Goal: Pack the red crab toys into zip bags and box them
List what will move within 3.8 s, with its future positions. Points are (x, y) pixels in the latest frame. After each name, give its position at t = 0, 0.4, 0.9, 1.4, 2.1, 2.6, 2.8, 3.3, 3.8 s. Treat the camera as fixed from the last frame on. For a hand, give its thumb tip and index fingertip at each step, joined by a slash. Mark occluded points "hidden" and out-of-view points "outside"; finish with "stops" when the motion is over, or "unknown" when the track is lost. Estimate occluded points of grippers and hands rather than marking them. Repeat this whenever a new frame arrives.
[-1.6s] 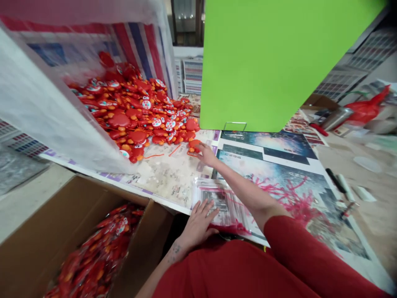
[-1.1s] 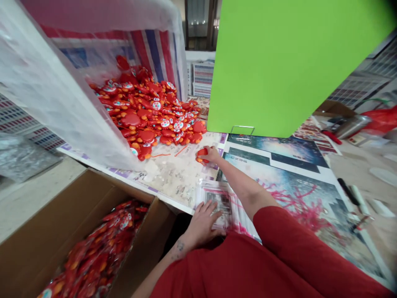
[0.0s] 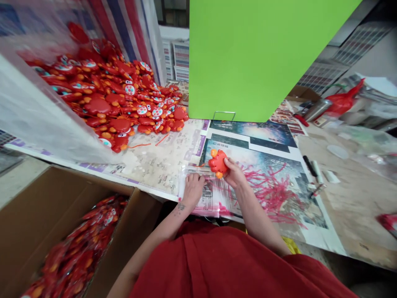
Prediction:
red crab toy: (218, 163) (230, 158) (212, 167) (206, 181) (204, 200) (203, 196) stops
left hand: (205, 183)/(203, 181) (204, 182)/(204, 182) (205, 183)/(207, 182) (204, 182)/(203, 182) (201, 178)/(202, 180) (193, 179)/(193, 178) (195, 180)/(197, 174) (197, 181)/(200, 177) (193, 180)/(193, 182)
right hand: (223, 161)/(219, 160) (234, 160)/(234, 159) (217, 165)/(219, 163) (206, 168)/(203, 171) (212, 173)/(207, 164) (209, 171)/(205, 162) (199, 175)/(194, 165) (211, 168)/(210, 160) (249, 168)/(245, 165)

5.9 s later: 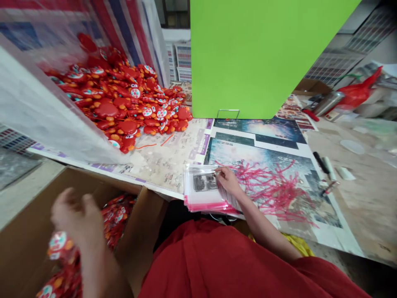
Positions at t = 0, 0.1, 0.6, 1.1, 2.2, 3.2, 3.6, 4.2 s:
stack of clear zip bags with pink edges: (207, 189) (206, 189) (204, 191) (203, 195) (211, 201) (218, 172) (213, 176) (184, 169)
right hand: (219, 176)/(214, 172) (218, 179)/(213, 173) (213, 183)/(207, 178) (213, 185)/(206, 179) (252, 172)/(250, 169) (231, 187)/(227, 177) unknown

